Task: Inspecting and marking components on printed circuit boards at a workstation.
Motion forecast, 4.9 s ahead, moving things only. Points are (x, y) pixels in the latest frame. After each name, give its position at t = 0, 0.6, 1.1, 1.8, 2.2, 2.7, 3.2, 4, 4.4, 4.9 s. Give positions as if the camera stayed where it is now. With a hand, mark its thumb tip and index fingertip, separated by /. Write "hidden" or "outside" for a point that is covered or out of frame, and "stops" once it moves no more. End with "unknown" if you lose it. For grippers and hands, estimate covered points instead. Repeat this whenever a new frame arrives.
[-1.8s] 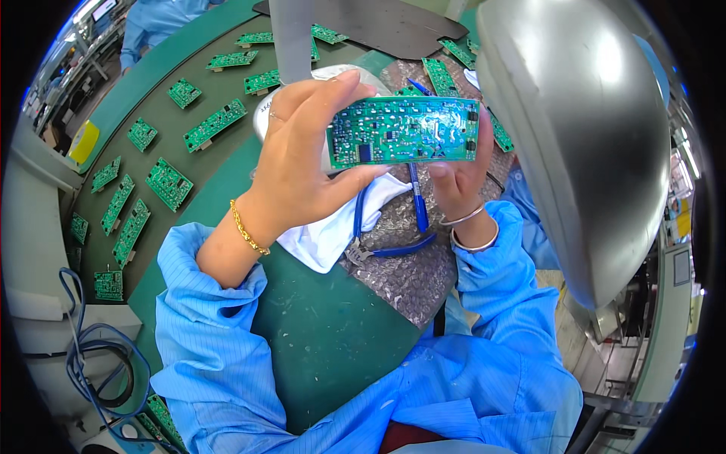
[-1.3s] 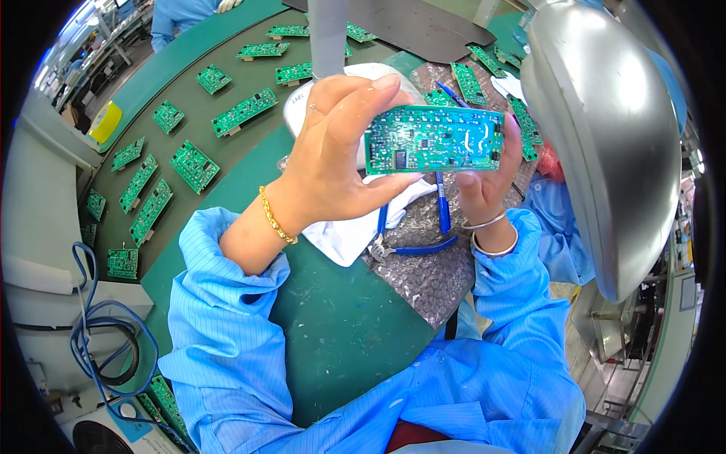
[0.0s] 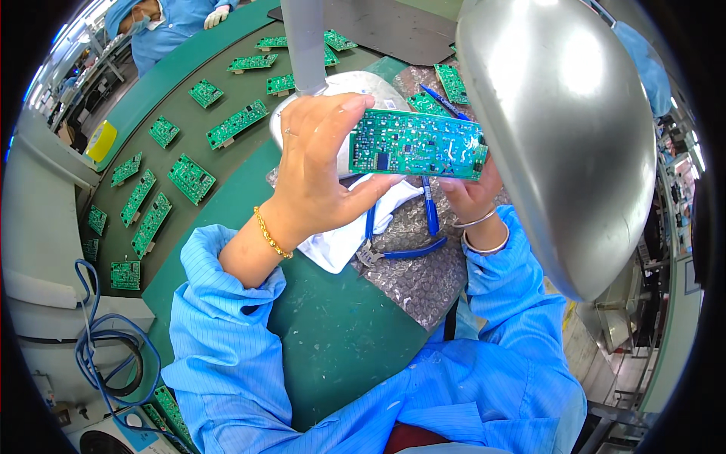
green and beige circuit board: (417, 144) (399, 148) (402, 130) (412, 131) (406, 133) (436, 151) (434, 151) (475, 209) (459, 208) (486, 215)
left hand: (388, 176)/(371, 100) (376, 181)/(370, 116) (337, 114)/(377, 172) (350, 109)/(403, 153) (336, 94)/(392, 144) (374, 99)/(431, 162) (372, 99)/(430, 167) (450, 162)/(456, 212) (408, 200)/(409, 186) (399, 220)/(398, 202)
right hand: (443, 182)/(477, 125) (424, 181)/(427, 150) (438, 178)/(461, 117) (450, 173)/(471, 125) (444, 179)/(463, 131) (498, 167)/(483, 139) (491, 170)/(482, 142) (509, 218)/(493, 198) (484, 214)/(474, 206) (517, 235)/(511, 225)

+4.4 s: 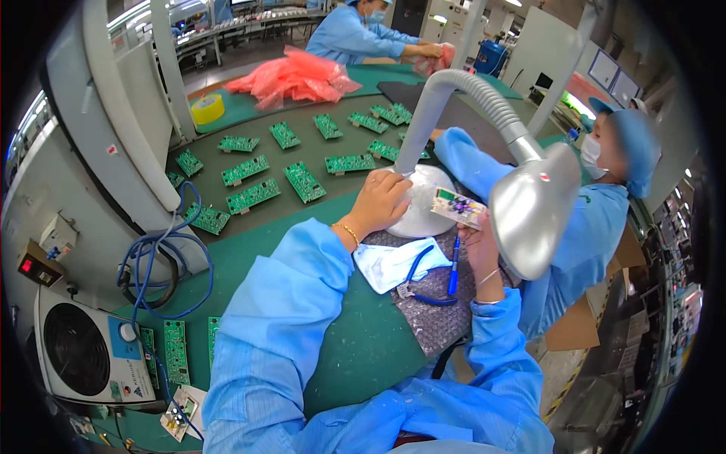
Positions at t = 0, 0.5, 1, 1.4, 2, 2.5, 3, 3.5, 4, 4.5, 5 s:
green and beige circuit board: (458, 208) (485, 215) (495, 200) (502, 188) (512, 172) stops
green and beige circuit board: (385, 150) (385, 150) (385, 150) (385, 150) (385, 150) (428, 122) (421, 131) (459, 224) (456, 219) (459, 221) (433, 197)
blue marker pen: (455, 266) (455, 266) (455, 266) (455, 266) (463, 293) (522, 259) (503, 267) (467, 254) (458, 254) (450, 256) (476, 247)
left hand: (406, 200)/(408, 187) (398, 220)/(397, 202) (424, 197)/(423, 177) (428, 192)/(422, 169) (424, 145)/(424, 137) (416, 134)/(422, 121) (431, 100)/(423, 123) (448, 173)/(461, 209) (417, 150)/(457, 206) (453, 225)/(459, 216) (436, 202)/(433, 191)
right hand: (484, 214)/(473, 206) (516, 236)/(511, 225) (532, 136)/(538, 125) (530, 138)/(541, 127) (453, 280)/(463, 276) (513, 236)/(513, 223) (498, 247)/(504, 228) (463, 253)/(507, 236) (460, 251)/(500, 239) (461, 252)/(499, 244) (495, 231)/(479, 216)

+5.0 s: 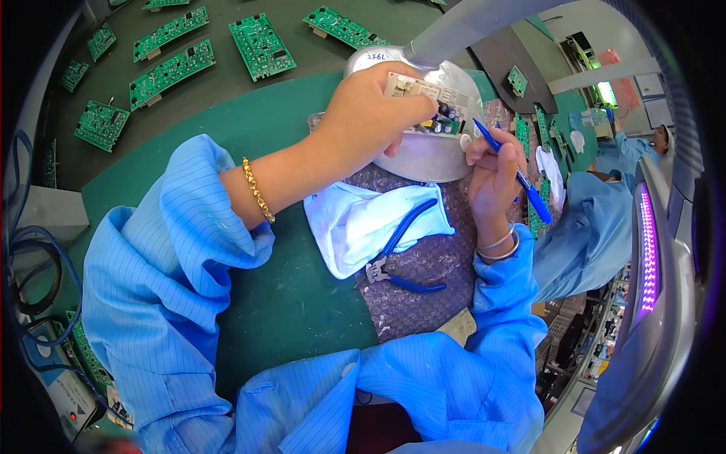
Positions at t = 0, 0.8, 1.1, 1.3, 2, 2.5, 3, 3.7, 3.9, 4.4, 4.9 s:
green and beige circuit board: (428, 107) (425, 109) (427, 111) (434, 118) (472, 129) (477, 135) (475, 139) (557, 186) (575, 189) (568, 186) (557, 183)
blue marker pen: (514, 173) (500, 183) (523, 190) (500, 200) (531, 198) (540, 200) (541, 202) (600, 242) (605, 248) (603, 260) (603, 270)
left hand: (434, 109)/(428, 96) (430, 107)/(419, 97) (428, 108)/(420, 99) (426, 112)/(422, 101) (426, 114)/(430, 115) (428, 124)/(433, 127) (428, 127)/(425, 132) (524, 210)/(514, 178) (538, 212)/(530, 177) (517, 183)/(520, 168) (504, 170)/(507, 164)
right hand: (513, 150)/(489, 130) (474, 153)/(474, 144) (525, 160)/(514, 143) (465, 182)/(503, 155) (519, 161)/(499, 151) (529, 163)/(501, 162) (526, 160)/(503, 163) (569, 197)/(579, 167) (559, 205)/(588, 178) (601, 217)/(576, 190) (605, 218)/(575, 207)

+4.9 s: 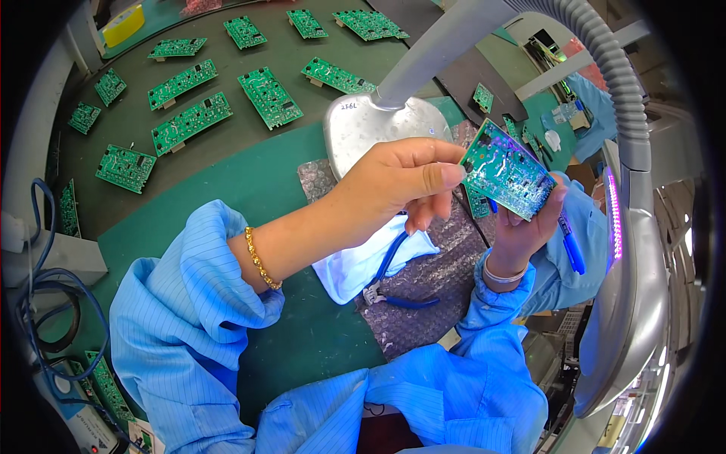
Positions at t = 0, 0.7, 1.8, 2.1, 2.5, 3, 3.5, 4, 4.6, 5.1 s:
green and beige circuit board: (507, 170) (502, 99) (448, 78) stops
green and beige circuit board: (338, 77) (338, 77) (347, 79) (331, 46) (407, 168) (400, 194) (402, 190) (403, 196) stops
blue marker pen: (565, 229) (513, 118) (502, 207) (472, 215) (475, 219) (458, 228) (463, 230) (464, 237) (462, 237) (458, 242)
left hand: (459, 169)/(467, 166) (426, 219)/(426, 194) (326, 84)/(334, 63) (308, 78)/(312, 35) (354, 189)/(394, 146) (370, 217)/(387, 166) (365, 216)/(375, 152) (363, 225)/(370, 161) (359, 220)/(369, 163) (354, 219)/(363, 161)
right hand: (566, 190)/(538, 189) (504, 97)/(513, 97) (476, 168)/(480, 168) (437, 194)/(446, 186) (432, 225)/(483, 174) (413, 228)/(456, 194) (416, 225)/(472, 201) (422, 230)/(476, 201) (421, 233)/(476, 206) (415, 232)/(468, 216)

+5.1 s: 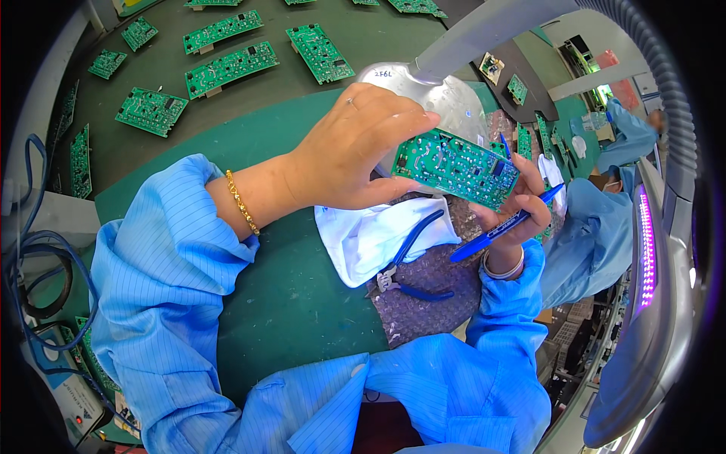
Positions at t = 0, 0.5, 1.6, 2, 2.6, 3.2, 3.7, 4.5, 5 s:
green and beige circuit board: (456, 168) (458, 169) (456, 145) (446, 157) (432, 150) (398, 139) (390, 128) (382, 128) (382, 136)
blue marker pen: (508, 224) (508, 225) (504, 217) (502, 212) (492, 206) (483, 213) (500, 188) (494, 211) (443, 194)
left hand: (410, 186)/(439, 123) (406, 186)/(438, 125) (407, 109)/(423, 139) (399, 103)/(417, 151) (385, 88)/(413, 148) (390, 125)/(379, 135) (379, 110)/(369, 119) (371, 112)/(363, 121) (365, 122)/(360, 127)
right hand: (464, 209)/(521, 199) (459, 211)/(521, 200) (468, 208)/(517, 156) (463, 199)/(518, 154) (458, 190)/(498, 157) (452, 195)/(486, 163) (469, 159)/(450, 161) (463, 176)/(461, 166) (407, 190)/(433, 157)

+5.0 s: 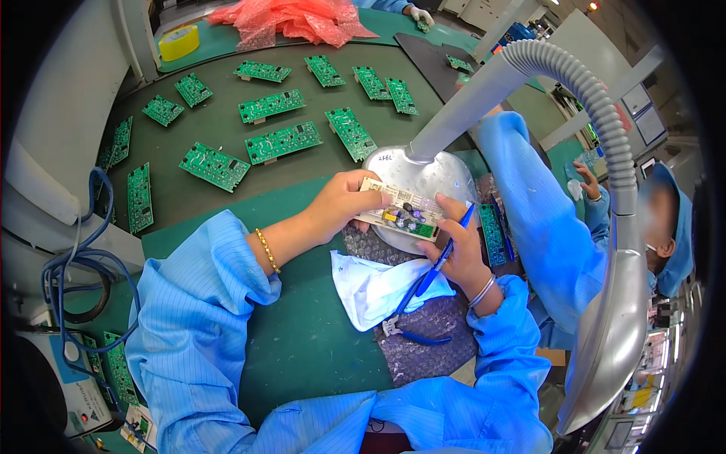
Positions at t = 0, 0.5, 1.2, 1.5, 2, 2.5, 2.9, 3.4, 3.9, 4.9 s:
green and beige circuit board: (400, 210) (481, 216) (491, 157) (492, 140) stops
green and beige circuit board: (402, 96) (402, 96) (402, 96) (402, 96) (391, 88) (478, 165) (448, 253) (401, 247) (395, 257) (390, 268)
blue marker pen: (446, 250) (507, 272) (452, 117) (422, 117) (396, 102) (490, 164) (483, 298) (479, 288) (468, 299) (465, 317)
left hand: (389, 199)/(384, 201) (388, 187)/(397, 185) (392, 220)/(397, 219) (394, 243)/(398, 238) (392, 251)/(393, 245) (390, 264)/(401, 258) (393, 262)/(425, 239) (393, 259)/(412, 200) (394, 261)/(404, 199) (389, 269)/(404, 211)
right hand: (419, 248)/(437, 222) (487, 248)/(510, 245) (452, 117)/(466, 116) (409, 117)/(436, 108) (398, 106)/(413, 94) (491, 166)/(507, 169) (463, 277)/(487, 273) (446, 273)/(484, 260) (443, 278)/(487, 263) (448, 298)/(490, 282)

